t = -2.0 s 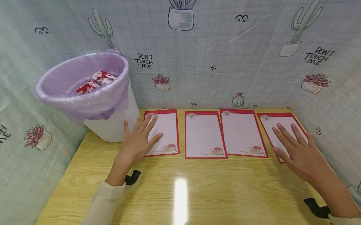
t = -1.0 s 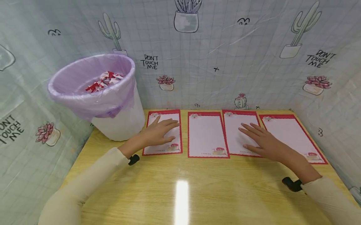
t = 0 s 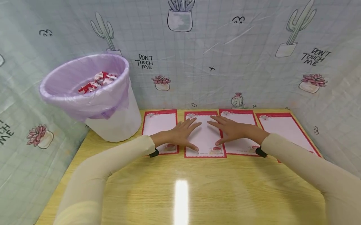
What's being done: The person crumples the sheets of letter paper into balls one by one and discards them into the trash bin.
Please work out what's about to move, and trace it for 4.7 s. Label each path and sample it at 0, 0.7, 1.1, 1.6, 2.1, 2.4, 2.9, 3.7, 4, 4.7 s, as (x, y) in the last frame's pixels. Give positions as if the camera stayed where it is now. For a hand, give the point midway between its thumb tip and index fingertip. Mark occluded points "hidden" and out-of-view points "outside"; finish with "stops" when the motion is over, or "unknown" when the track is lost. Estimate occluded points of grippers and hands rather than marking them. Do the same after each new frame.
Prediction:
red-bordered letter paper: (204, 134) (204, 134) (204, 134) (203, 133) (203, 132) (203, 132) (202, 132) (200, 115) (196, 118) (197, 114)
right hand: (211, 134) (206, 136) (205, 135) (205, 136) (206, 133) (205, 133) (203, 131) (206, 115) (201, 115) (202, 105)

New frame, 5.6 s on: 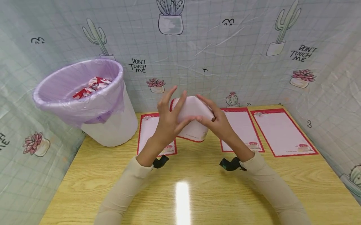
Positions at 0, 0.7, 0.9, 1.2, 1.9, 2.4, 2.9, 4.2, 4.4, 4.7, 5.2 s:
red-bordered letter paper: (192, 116) (194, 117) (194, 116) (191, 116) (198, 118) (191, 116) (191, 123) (201, 116) (197, 118) (195, 118) (200, 113)
left hand: (191, 107) (197, 114) (197, 113) (194, 112) (199, 121) (192, 113) (189, 114) (196, 116) (190, 115) (194, 121) (199, 116)
right hand: (196, 106) (197, 105) (195, 105) (192, 108) (201, 105) (200, 104) (202, 122) (197, 118) (195, 118) (198, 115) (203, 115)

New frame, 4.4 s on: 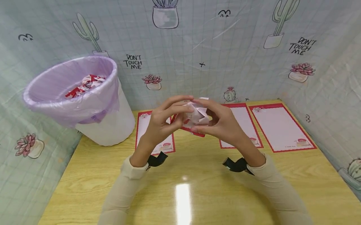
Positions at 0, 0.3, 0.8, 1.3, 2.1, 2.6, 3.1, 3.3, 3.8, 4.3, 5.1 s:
red-bordered letter paper: (194, 116) (193, 116) (197, 111) (199, 115) (191, 127) (198, 120) (194, 113) (192, 112) (200, 112) (199, 120) (201, 116)
left hand: (187, 113) (191, 119) (197, 114) (196, 114) (187, 117) (189, 123) (190, 107) (186, 104) (195, 106) (186, 116) (193, 110)
right hand: (193, 116) (195, 113) (200, 113) (201, 118) (191, 124) (202, 115) (197, 112) (194, 117) (201, 113) stops

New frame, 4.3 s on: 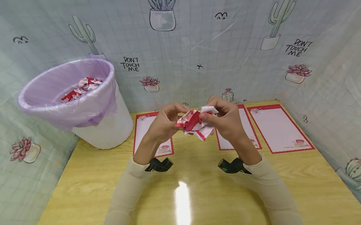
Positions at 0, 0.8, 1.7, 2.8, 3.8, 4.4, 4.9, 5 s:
red-bordered letter paper: (197, 122) (199, 118) (191, 108) (193, 119) (193, 132) (195, 121) (199, 110) (201, 107)
left hand: (184, 118) (192, 112) (182, 98) (184, 117) (184, 132) (193, 123) (196, 113) (197, 110)
right hand: (201, 115) (201, 113) (183, 112) (203, 117) (195, 126) (197, 116) (200, 107) (202, 105)

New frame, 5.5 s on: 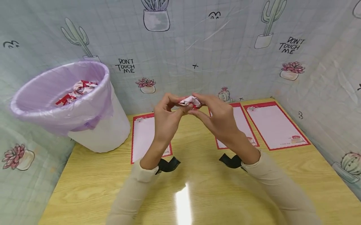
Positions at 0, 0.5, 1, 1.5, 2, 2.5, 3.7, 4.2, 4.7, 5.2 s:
red-bordered letter paper: (190, 103) (186, 92) (187, 93) (192, 97) (181, 101) (174, 93) (174, 99) (171, 98) (167, 97) (163, 101)
left hand: (187, 103) (179, 92) (184, 91) (186, 100) (178, 101) (173, 93) (169, 98) (171, 100) (167, 99) (160, 99)
right hand: (191, 104) (186, 93) (189, 96) (194, 98) (184, 100) (178, 95) (177, 105) (172, 105) (169, 106) (164, 106)

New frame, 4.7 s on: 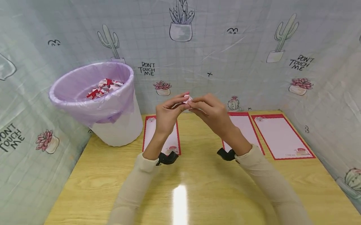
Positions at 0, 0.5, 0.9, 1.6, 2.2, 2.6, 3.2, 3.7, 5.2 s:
red-bordered letter paper: (188, 100) (183, 103) (180, 108) (183, 96) (198, 88) (200, 87) (198, 86) (189, 75) hidden
left hand: (187, 101) (181, 101) (177, 104) (172, 95) (113, 96) (56, 94) (58, 96) (59, 94) unknown
right hand: (189, 108) (185, 108) (178, 112) (182, 98) (195, 89) (198, 89) (196, 89) (189, 77) unknown

